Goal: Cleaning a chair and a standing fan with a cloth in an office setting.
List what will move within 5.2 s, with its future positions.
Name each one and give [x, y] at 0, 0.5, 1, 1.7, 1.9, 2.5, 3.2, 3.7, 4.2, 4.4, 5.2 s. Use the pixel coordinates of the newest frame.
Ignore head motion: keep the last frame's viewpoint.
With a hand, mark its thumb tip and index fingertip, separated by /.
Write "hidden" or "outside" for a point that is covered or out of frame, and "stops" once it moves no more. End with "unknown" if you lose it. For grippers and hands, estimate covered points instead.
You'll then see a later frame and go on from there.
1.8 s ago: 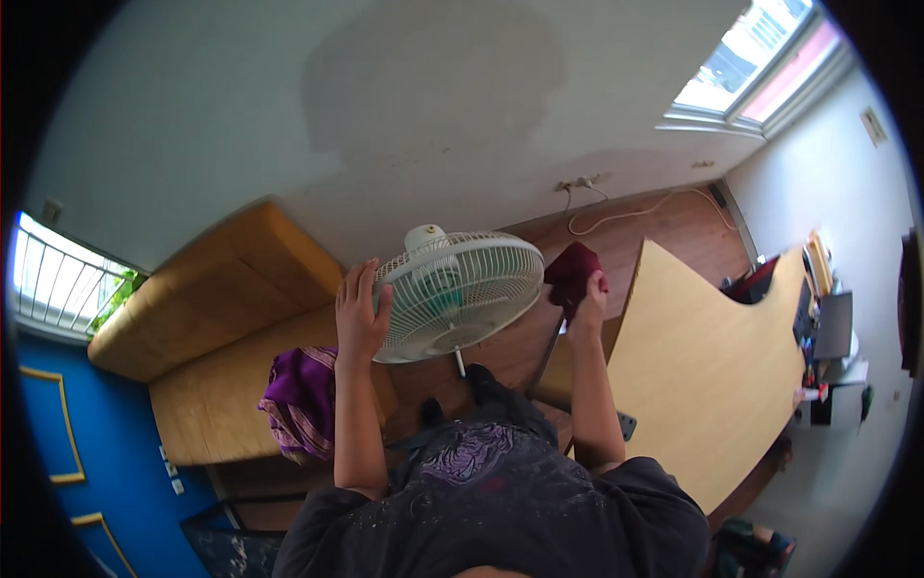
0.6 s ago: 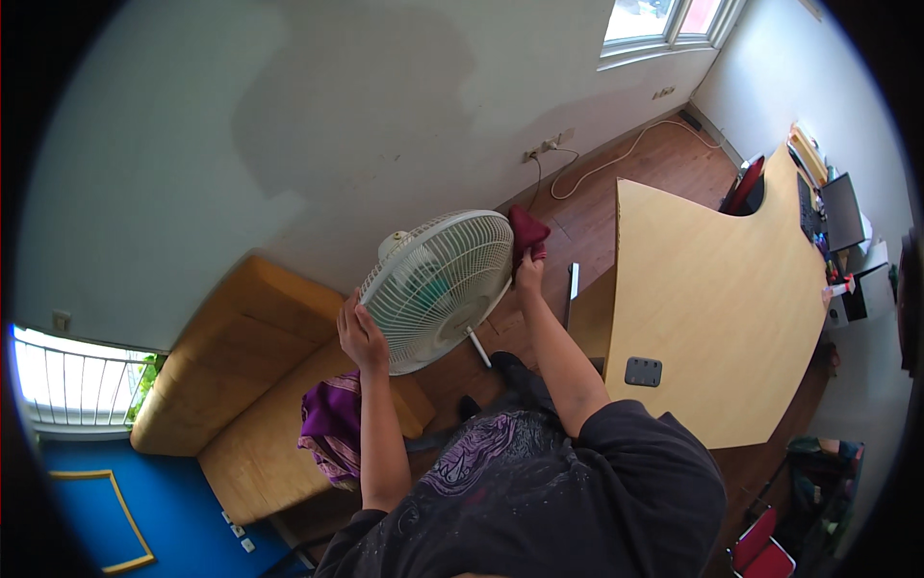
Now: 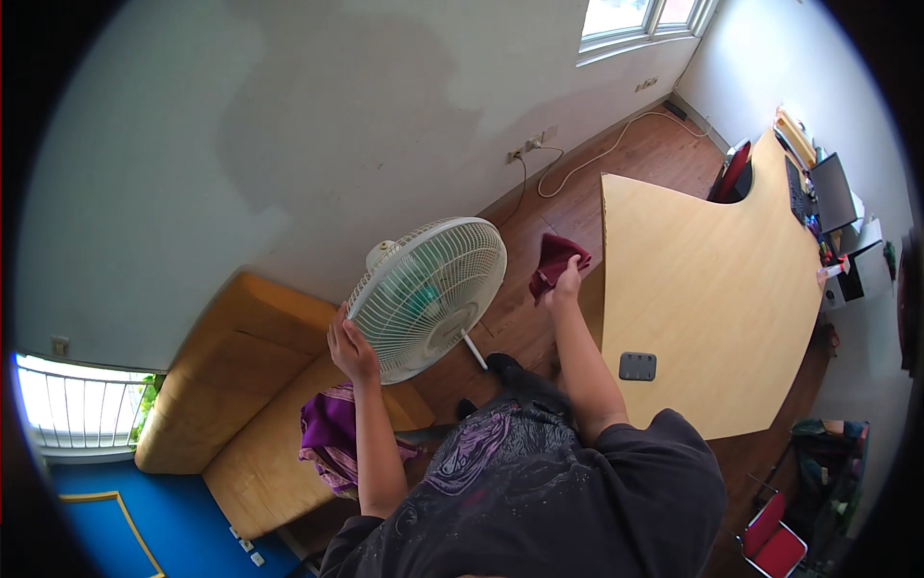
maroon cloth: [557, 264] [398, 278] [416, 282] [541, 258] [549, 240] [402, 328] [464, 355] [446, 384] [469, 381] [458, 380] [428, 383]
white standing fan: [426, 298] [418, 299] [419, 297] [418, 303] [420, 299] [413, 302] [415, 303] [412, 306] [389, 305] stops
left hand: [347, 321]/[345, 305] [339, 325]/[338, 310] [339, 319]/[340, 305] [330, 322]/[333, 307] [332, 322]/[335, 306] [317, 321]/[322, 309] [313, 326]/[317, 310] [313, 318]/[316, 304] [425, 375]/[419, 354] [428, 394]/[424, 372] [390, 392]/[392, 393]
right hand: [572, 251]/[557, 248] [386, 324]/[368, 295] [423, 315]/[403, 285] [556, 251]/[549, 250] [543, 242]/[538, 241] [410, 362]/[381, 345] [472, 340]/[456, 332] [453, 368]/[445, 370] [489, 371]/[478, 359] [474, 371]/[466, 357] [440, 377]/[431, 363]

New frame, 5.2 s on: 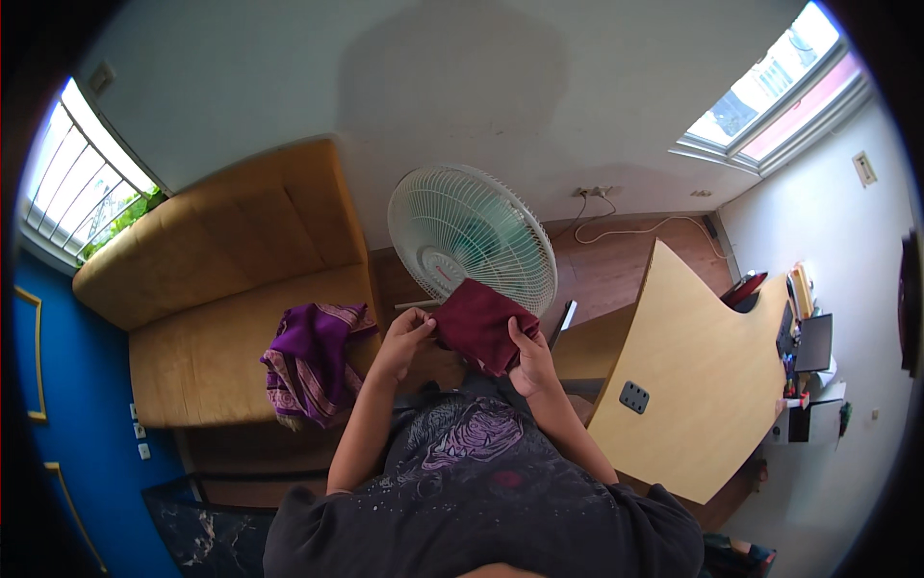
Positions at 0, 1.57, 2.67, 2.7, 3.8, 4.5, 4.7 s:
maroon cloth: [484, 325] [474, 331] [472, 347] [467, 343] [502, 341] [505, 237] [518, 279]
left hand: [431, 321]/[431, 324] [439, 320]/[433, 305] [387, 303]/[389, 298] [388, 302]/[391, 298] [368, 329]/[369, 324] [472, 272]/[449, 249] [484, 262]/[465, 228]
right hand: [512, 319]/[499, 307] [499, 319]/[483, 304] [464, 352]/[464, 349] [459, 349]/[459, 348] [497, 355]/[492, 349] [501, 280]/[489, 247] [510, 318]/[504, 291]

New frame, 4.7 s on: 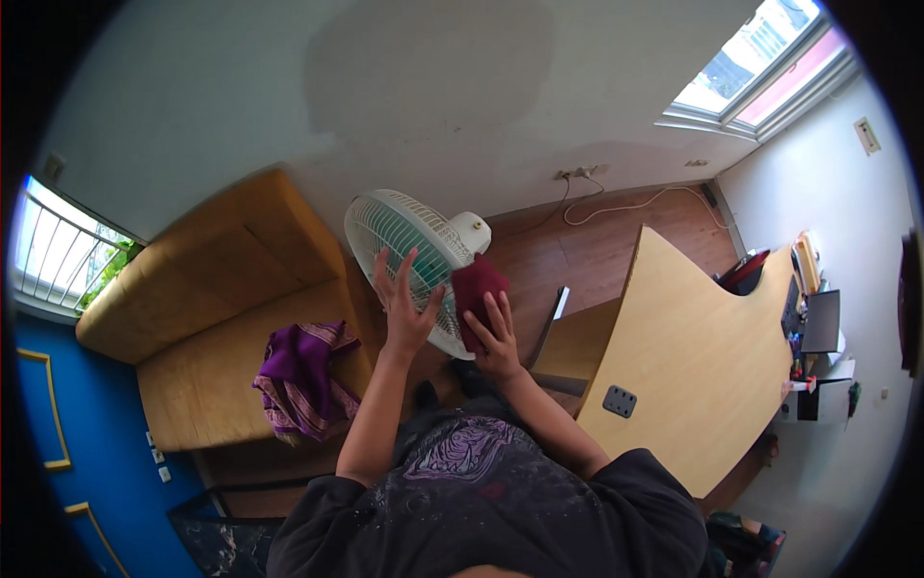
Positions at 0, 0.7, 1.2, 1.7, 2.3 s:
maroon cloth: [479, 296] [492, 347] [505, 275] hidden hidden
white standing fan: [419, 264] [441, 262] [453, 260] stops
left hand: [438, 286]/[412, 254] [446, 278]/[423, 245] [460, 285]/[457, 256] [467, 282]/[459, 255] [476, 305]/[469, 284]
right hand: [475, 336]/[464, 312] [513, 326]/[505, 317] [501, 280]/[485, 277] [499, 298]/[484, 302] [454, 274]/[444, 286]

